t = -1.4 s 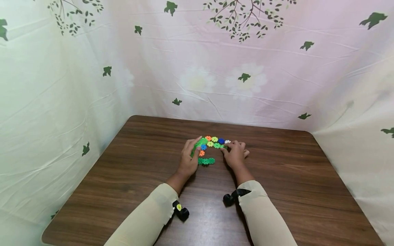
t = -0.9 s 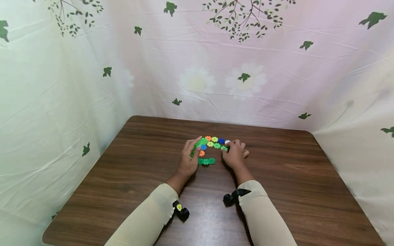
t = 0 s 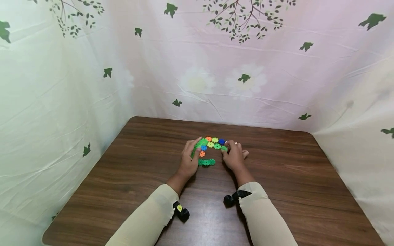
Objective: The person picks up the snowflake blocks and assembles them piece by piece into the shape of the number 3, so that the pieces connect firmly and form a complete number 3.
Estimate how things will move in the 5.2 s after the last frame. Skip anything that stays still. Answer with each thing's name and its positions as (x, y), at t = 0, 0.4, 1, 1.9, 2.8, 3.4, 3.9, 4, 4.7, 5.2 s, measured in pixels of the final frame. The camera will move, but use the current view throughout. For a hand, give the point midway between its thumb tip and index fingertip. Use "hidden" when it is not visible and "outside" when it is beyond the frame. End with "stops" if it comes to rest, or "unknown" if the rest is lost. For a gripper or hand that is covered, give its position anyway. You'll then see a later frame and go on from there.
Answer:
light green snowflake block: (224, 148) (224, 146) (220, 145) (214, 144) (212, 144) (212, 144) (211, 144) (211, 144) (208, 144) (207, 143)
right hand: (227, 148) (226, 145) (223, 146) (215, 145) (212, 145) (212, 144) (211, 145) (211, 145) (212, 144) (220, 144)

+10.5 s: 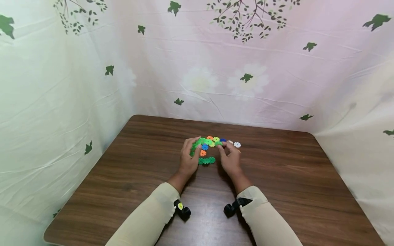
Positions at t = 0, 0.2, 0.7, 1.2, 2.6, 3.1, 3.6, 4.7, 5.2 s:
green snowflake block assembly: (195, 150) (195, 150) (195, 150) (195, 150) (197, 153) (196, 151) (196, 151) (200, 151) (204, 153)
left hand: (204, 142) (203, 142) (204, 142) (205, 142) (205, 142) (205, 141) (206, 143) (209, 145) (214, 149)

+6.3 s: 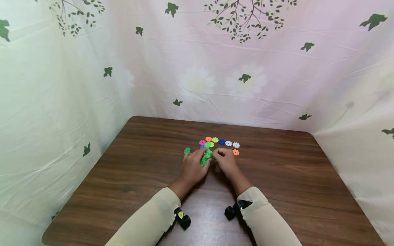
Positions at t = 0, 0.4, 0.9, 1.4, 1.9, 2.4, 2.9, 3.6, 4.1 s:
green snowflake block assembly: (203, 159) (195, 157) stops
orange snowflake block: (236, 152) (236, 152) (235, 152) (235, 152) (235, 151) (217, 155) (211, 156) stops
right hand: (215, 156) (216, 156) (230, 149) (238, 151) (238, 152) (219, 158) (214, 159) (214, 161) (214, 163)

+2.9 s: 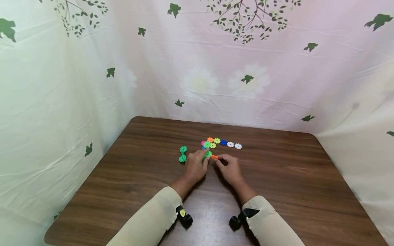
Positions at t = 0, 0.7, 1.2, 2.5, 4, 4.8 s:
right hand: (217, 160) (216, 162) (217, 164) (216, 162) (225, 150) (227, 141)

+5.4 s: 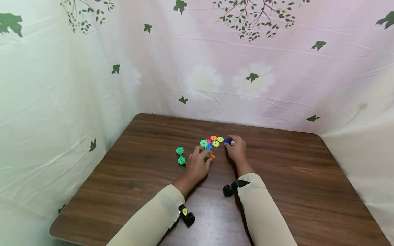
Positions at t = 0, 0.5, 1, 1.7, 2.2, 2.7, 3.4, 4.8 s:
dark blue snowflake block: (227, 141) (228, 141) (227, 142) (226, 142) (225, 145) (225, 149) (223, 155) (219, 159)
right hand: (230, 139) (231, 140) (230, 142) (230, 143) (228, 144) (227, 150) (225, 157) (221, 160)

